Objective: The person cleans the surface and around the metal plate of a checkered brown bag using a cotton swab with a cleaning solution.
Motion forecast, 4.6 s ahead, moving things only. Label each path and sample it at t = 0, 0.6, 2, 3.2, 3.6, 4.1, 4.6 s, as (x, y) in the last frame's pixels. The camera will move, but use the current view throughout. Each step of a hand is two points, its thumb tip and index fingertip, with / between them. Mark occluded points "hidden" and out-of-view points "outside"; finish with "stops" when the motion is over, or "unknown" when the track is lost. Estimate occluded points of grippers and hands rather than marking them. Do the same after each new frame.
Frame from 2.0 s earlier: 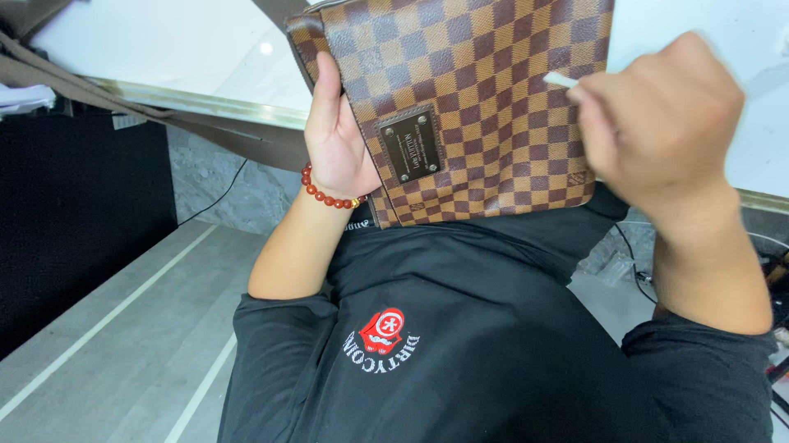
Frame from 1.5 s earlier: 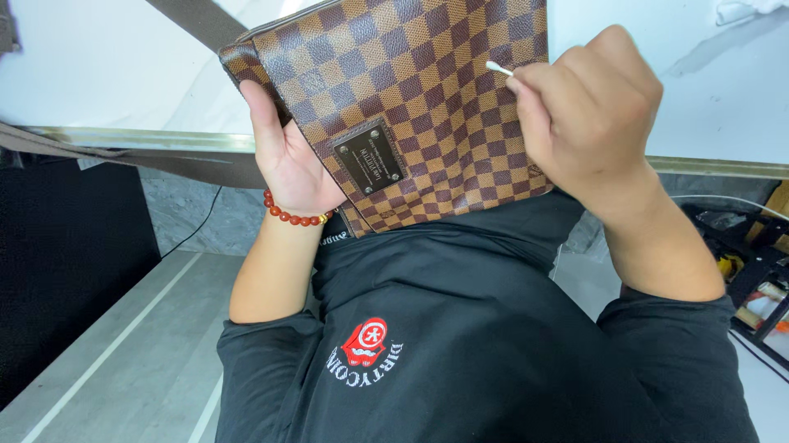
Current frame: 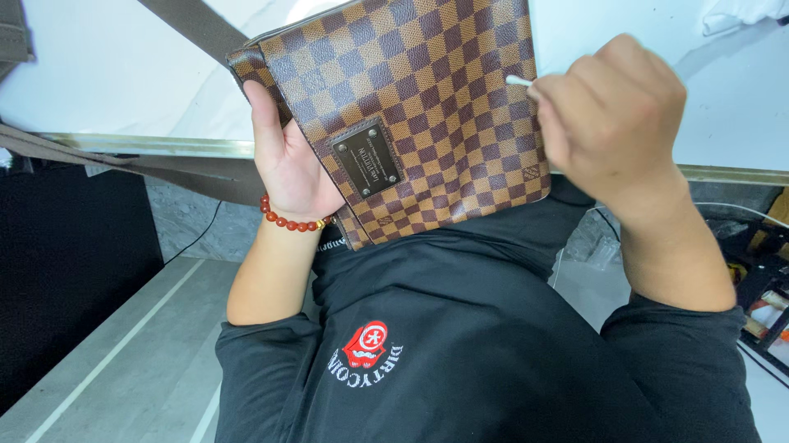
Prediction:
white cotton swab: (526, 84) (533, 74) (555, 82) (515, 108) (518, 103) (521, 101) (532, 109)
left hand: (245, 88)/(339, 55) (251, 85)/(344, 59) (220, 103)/(311, 67) (233, 89)/(316, 43) (241, 75)/(329, 36) (250, 82)/(343, 50) (256, 78)/(353, 47)
right hand: (538, 96)/(552, 101) (549, 81)/(562, 82) (567, 89)/(560, 78) (533, 120)/(537, 112) (529, 117)/(540, 113) (535, 119)/(543, 112) (536, 112)/(543, 110)

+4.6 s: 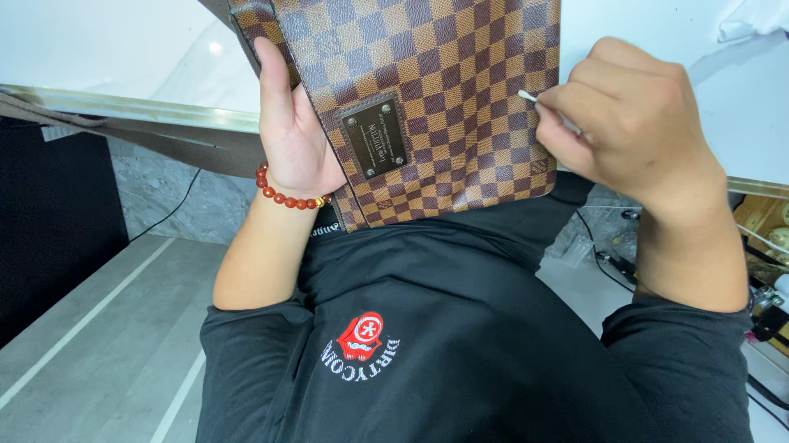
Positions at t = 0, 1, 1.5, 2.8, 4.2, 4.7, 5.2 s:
brown checkered bag: (414, 96) (417, 96) (416, 95) (425, 85) (377, 83) (356, 87) (367, 87)
white cotton swab: (540, 105) (535, 102) (532, 87) (621, 132) (609, 70) (528, 135) (469, 155)
left hand: (257, 48)/(362, 25) (264, 45)/(369, 24) (263, 49)/(367, 28) (214, 60)/(327, 26) (209, 84)/(280, 35) (142, 66)/(258, 8) (174, 93)/(276, 45)
right hand: (544, 108)/(552, 106) (543, 121)/(562, 122) (539, 104)/(552, 103) (619, 138)/(601, 143) (601, 83)/(595, 81) (521, 130)/(535, 134) (467, 156)/(482, 164)

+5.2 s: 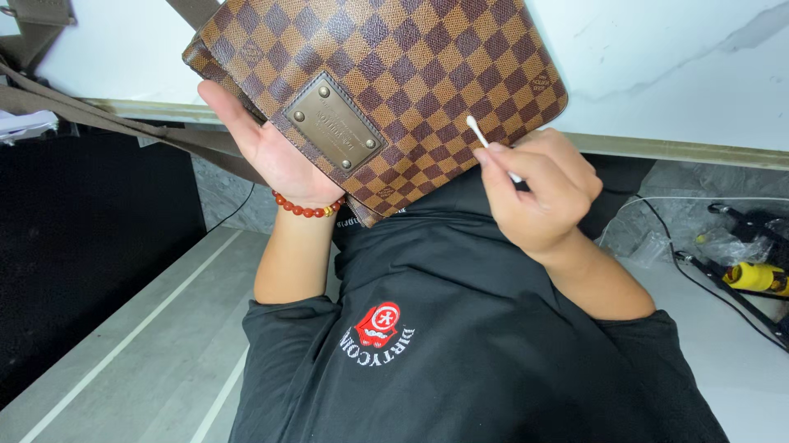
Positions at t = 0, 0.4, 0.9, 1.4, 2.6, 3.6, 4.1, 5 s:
brown checkered bag: (382, 80) (384, 79) (386, 76) (388, 80) (414, 85) (432, 82) (431, 82) (439, 62)
white cotton swab: (486, 144) (473, 143) (483, 130) (479, 120) (477, 58) (555, 47) (588, 43) (576, 34)
left hand: (205, 102)/(291, 48) (204, 107)/(283, 46) (205, 108)/(285, 52) (212, 108)/(294, 51) (287, 43)/(322, 4) (296, 57)/(283, 18) (293, 23)/outside (310, 19)/outside
right hand: (484, 145)/(498, 153) (476, 150)/(486, 152) (492, 140)/(495, 141) (484, 125)/(486, 126) (509, 68)/(499, 64) (614, 8)/outside (585, 74)/(579, 59) (598, 55)/(598, 38)

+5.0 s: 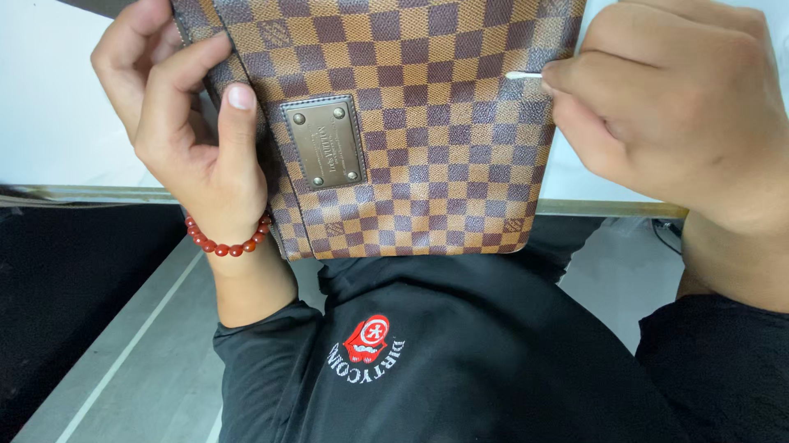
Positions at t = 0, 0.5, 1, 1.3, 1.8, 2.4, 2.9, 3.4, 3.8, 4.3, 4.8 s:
white cotton swab: (533, 75) (523, 98) (513, 84) (516, 72) (490, 90) (504, 76) (509, 76) (505, 69) (497, 88) (514, 77) (518, 70)
left hand: (248, 83)/(229, 49) (257, 191)/(201, 47) (253, 201)/(218, 56) (252, 202)/(220, 56) (251, 198)/(221, 50) (259, 206)/(227, 55) (258, 213)/(227, 58) stops
right hand: (557, 95)/(555, 81) (555, 104)/(555, 92) (541, 104)/(553, 112) (542, 89)/(554, 87) (522, 98)/(550, 116) (545, 78)/(536, 85) (528, 89)/(551, 98) (529, 91)/(549, 91) (521, 111)/(528, 101) (534, 108)/(547, 99) (540, 83)/(554, 83)

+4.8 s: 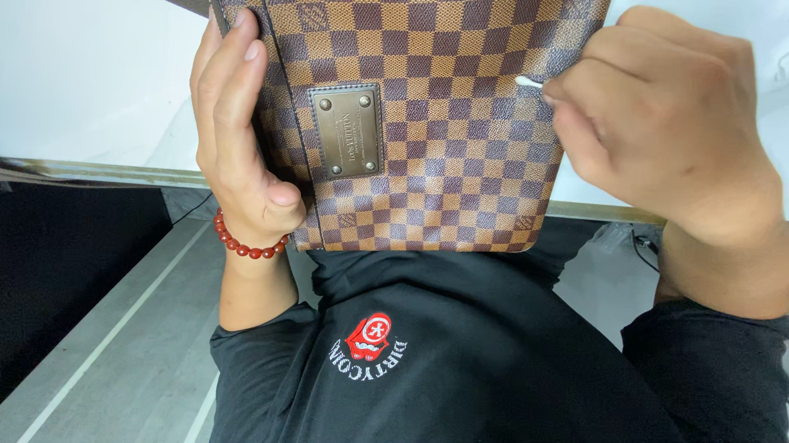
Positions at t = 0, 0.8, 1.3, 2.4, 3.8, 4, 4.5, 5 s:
brown checkered bag: (414, 105) (413, 104) (411, 107) (398, 110) (407, 108) stops
white cotton swab: (536, 84) (490, 92) (494, 79) (462, 88) (456, 73) (431, 95) (439, 77) (438, 75)
right hand: (556, 98)/(570, 98) (523, 108)/(529, 112) (517, 107)/(516, 103) (483, 93)/(496, 99) (477, 87)/(477, 83) (456, 106)/(449, 95) (471, 79)/(478, 88) (480, 81)/(475, 77)

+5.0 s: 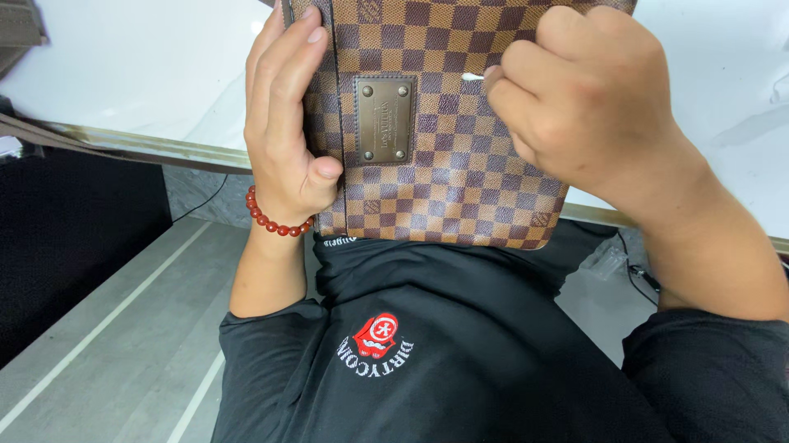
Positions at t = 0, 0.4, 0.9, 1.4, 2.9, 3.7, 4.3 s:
brown checkered bag: (451, 103) (450, 105) (453, 105) (451, 107) (448, 114) (466, 144) (466, 144)
white cotton swab: (478, 78) (485, 98) (493, 76) (482, 72) (448, 94) (513, 73) (579, 52)
left hand: (330, 168)/(319, 35) (328, 171)/(318, 38) (330, 172)/(319, 39) (332, 177)/(323, 42) (335, 175)/(324, 43) (409, 60)/(385, 4) (586, 80)/(586, 63)
right hand: (518, 85)/(514, 82) (519, 112)/(516, 109) (528, 98)/(522, 98) (508, 85)/(512, 88) (485, 104)/(484, 95) (629, 8)/(624, 25) (600, 60)/(574, 66)

